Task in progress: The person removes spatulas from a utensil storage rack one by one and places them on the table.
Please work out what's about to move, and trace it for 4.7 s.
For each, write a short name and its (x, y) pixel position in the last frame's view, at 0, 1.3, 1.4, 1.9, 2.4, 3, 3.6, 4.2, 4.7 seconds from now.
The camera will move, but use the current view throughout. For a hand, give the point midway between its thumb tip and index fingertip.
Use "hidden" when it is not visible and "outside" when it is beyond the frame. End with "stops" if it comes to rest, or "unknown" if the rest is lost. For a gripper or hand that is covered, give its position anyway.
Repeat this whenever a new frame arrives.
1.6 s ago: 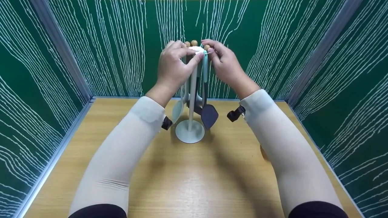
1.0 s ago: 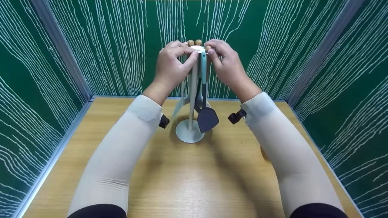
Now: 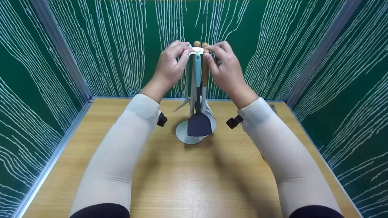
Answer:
black spatula with teal handle: (198, 94) (198, 94) (198, 94) (196, 94) (192, 94) (192, 94) (193, 94) (207, 89) (235, 73)
right hand: (211, 51) (210, 83) (210, 85) (202, 93) (200, 92) (199, 92) (200, 93) (214, 86) (239, 69)

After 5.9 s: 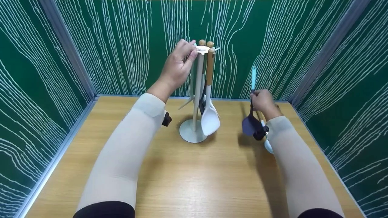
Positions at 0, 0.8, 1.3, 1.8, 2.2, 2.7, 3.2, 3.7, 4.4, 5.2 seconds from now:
black spatula with teal handle: (252, 102) hidden hidden (243, 122) (242, 123) (243, 125) (245, 128) stops

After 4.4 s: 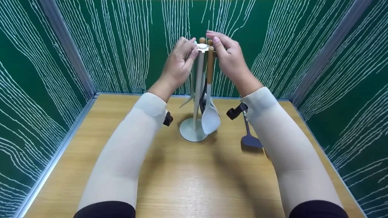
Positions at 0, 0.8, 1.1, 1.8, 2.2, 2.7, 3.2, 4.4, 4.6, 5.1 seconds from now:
white spatula with wooden handle: (209, 91) (209, 91) (209, 91) (209, 91) (209, 91) (209, 91) (209, 91) (201, 94) stops
left hand: (207, 44) (210, 51) (209, 51) (206, 47) (205, 46) (209, 46) stops
right hand: (217, 36) (216, 44) (216, 43) (214, 48) (214, 48) (215, 47) (221, 49) (207, 92) stops

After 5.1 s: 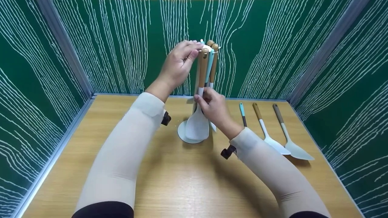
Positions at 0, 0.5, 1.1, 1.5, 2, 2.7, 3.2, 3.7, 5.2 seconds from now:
white spatula with wooden handle: (201, 94) (201, 92) (202, 93) (206, 95) (227, 82) (247, 72) (237, 89) (230, 101) (221, 121)
right hand: (203, 93) (203, 91) (204, 94) (208, 95) (228, 80) (251, 67) (242, 83) (235, 97) (227, 118)

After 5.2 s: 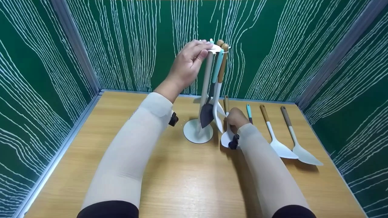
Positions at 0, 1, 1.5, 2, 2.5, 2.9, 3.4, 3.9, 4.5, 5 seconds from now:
right hand: (234, 119) (235, 123) (240, 111) (243, 70) (232, 41) (229, 41) (228, 43) (227, 45) (225, 47) (225, 48)

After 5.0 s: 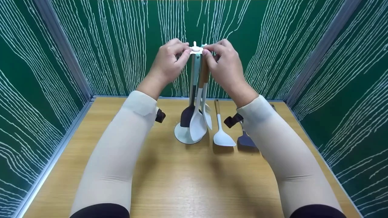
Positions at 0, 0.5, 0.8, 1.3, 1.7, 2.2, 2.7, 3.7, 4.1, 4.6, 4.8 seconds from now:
left hand: (199, 49) (200, 49) (200, 49) (200, 50) (200, 51) (198, 51) (203, 81) (203, 88) stops
right hand: (210, 50) (210, 50) (210, 49) (208, 31) (201, 34) (201, 45) stops

